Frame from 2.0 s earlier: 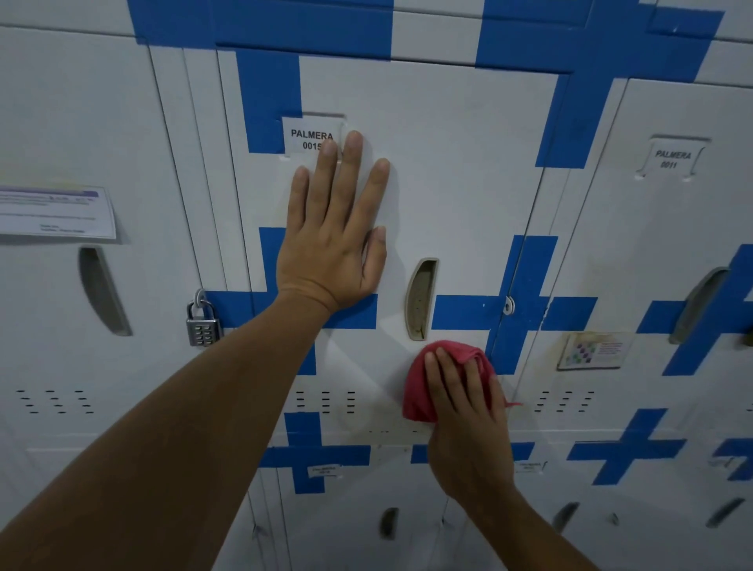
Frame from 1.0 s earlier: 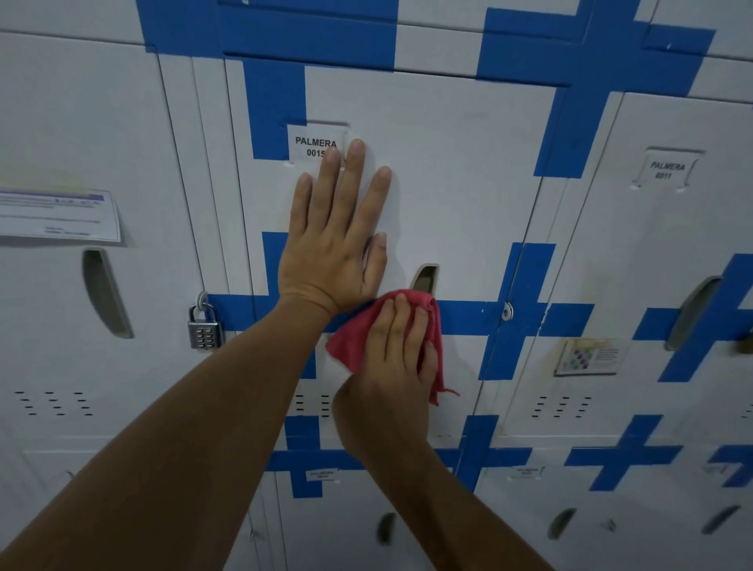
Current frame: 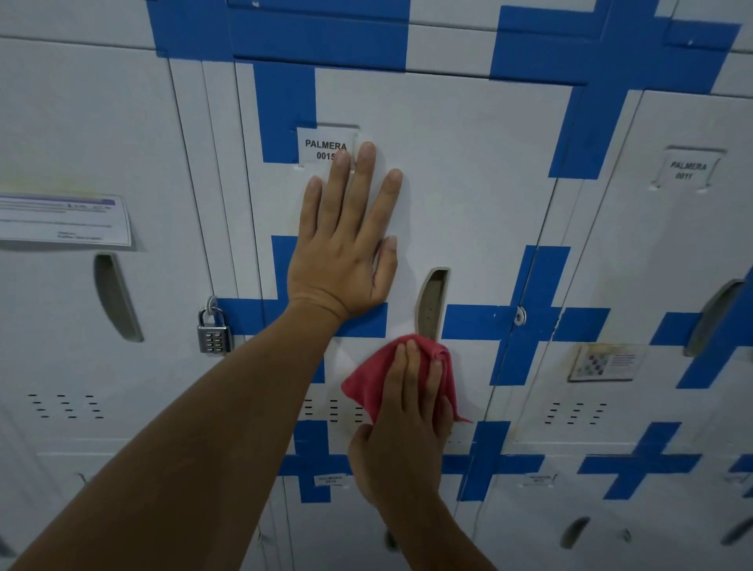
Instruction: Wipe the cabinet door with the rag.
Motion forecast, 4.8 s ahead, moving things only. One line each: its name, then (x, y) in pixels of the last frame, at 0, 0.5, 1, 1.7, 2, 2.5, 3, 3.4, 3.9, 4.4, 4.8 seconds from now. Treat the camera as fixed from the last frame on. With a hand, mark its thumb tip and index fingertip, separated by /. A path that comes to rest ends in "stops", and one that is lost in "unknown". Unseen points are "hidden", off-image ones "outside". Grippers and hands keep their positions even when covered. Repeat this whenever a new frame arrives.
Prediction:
red cloth rag: (400, 377) (453, 279) (450, 300) (454, 278) (444, 350) (439, 299) (429, 326) (427, 360) (400, 350) (406, 362) (409, 354)
right hand: (356, 430)/(398, 353) (427, 300)/(472, 233) (414, 319)/(468, 258) (415, 291)/(476, 233) (407, 376)/(457, 317) (403, 314)/(451, 256) (393, 343)/(442, 292) (393, 389)/(434, 333) (369, 348)/(423, 304) (391, 364)/(420, 335) (391, 372)/(426, 316)

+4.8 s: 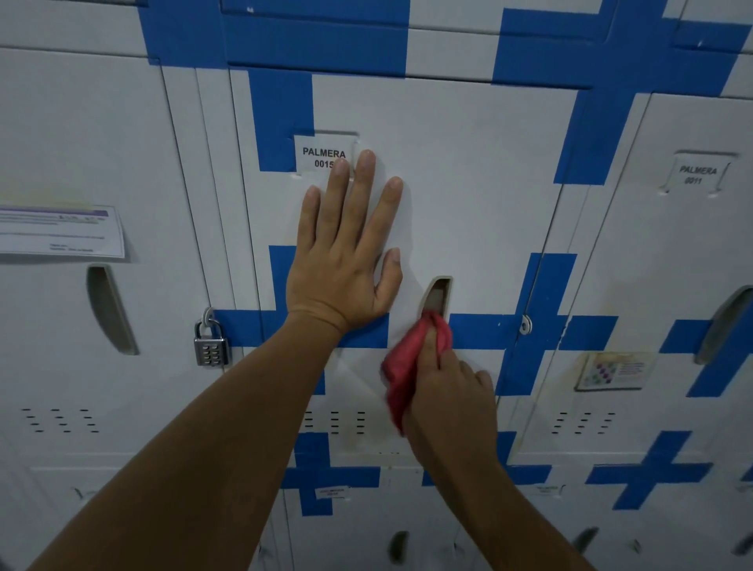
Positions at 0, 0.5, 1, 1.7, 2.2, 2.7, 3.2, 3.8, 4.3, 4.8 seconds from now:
red cloth rag: (412, 365) (413, 384) (404, 390) (396, 343) (396, 367) (412, 379) (411, 378) (395, 344) (419, 326) (405, 374)
right hand: (393, 384)/(428, 326) (406, 400)/(428, 341) (404, 381)/(416, 340) (407, 330)/(413, 294) (404, 360)/(423, 320) (400, 391)/(405, 351) (399, 374)/(406, 349) (399, 341)/(414, 296) (405, 371)/(439, 304) (405, 400)/(411, 366)

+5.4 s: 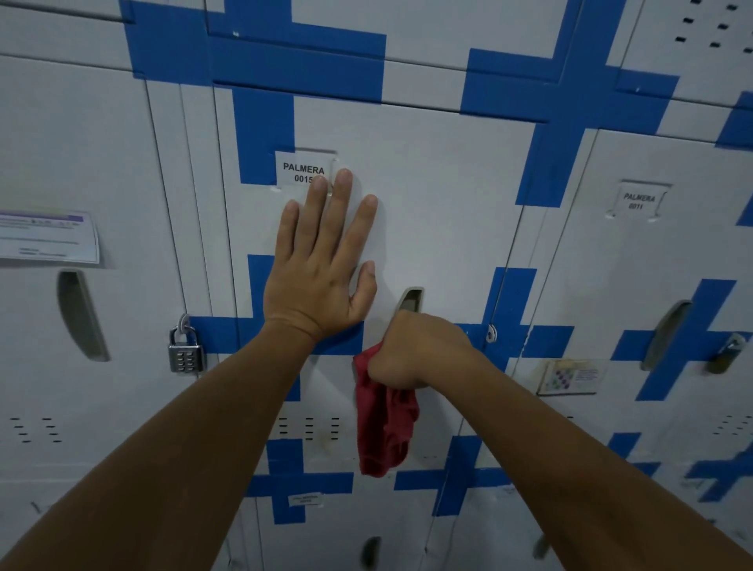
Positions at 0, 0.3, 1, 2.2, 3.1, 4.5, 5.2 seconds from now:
red cloth rag: (385, 406) (385, 393) (385, 395) (398, 381) (417, 447) (389, 412) (404, 397)
right hand: (381, 362)/(393, 369) (393, 415)/(397, 373) (399, 396)/(403, 365) (422, 390)/(412, 349) (421, 430)/(418, 407) (381, 378)/(400, 372) (405, 398)/(365, 358)

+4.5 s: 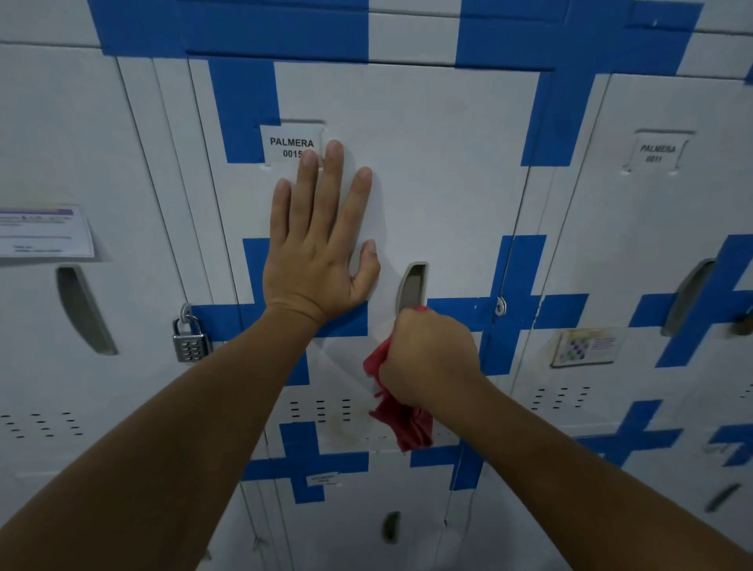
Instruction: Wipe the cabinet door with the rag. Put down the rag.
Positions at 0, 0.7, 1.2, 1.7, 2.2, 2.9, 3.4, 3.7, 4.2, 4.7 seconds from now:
red cloth rag: (398, 391) (412, 375) (423, 285) (412, 284) (410, 292) (426, 267) (417, 345) (420, 349) (441, 447) outside
left hand: (365, 234)/(352, 161) (368, 235)/(355, 161) (371, 233)/(355, 162) (370, 235)/(355, 162) (352, 235)/(353, 160) (351, 240)/(354, 163) (393, 279)/(395, 212) (398, 299)/(397, 294) (424, 375)/(431, 373) outside
right hand: (388, 358)/(407, 350) (413, 376)/(370, 338) (428, 227)/(404, 211) (424, 273)/(424, 246) (376, 334)/(397, 277) (384, 300)/(429, 238) (396, 383)/(419, 320) (435, 378)/(440, 319) (500, 444)/(492, 434) outside

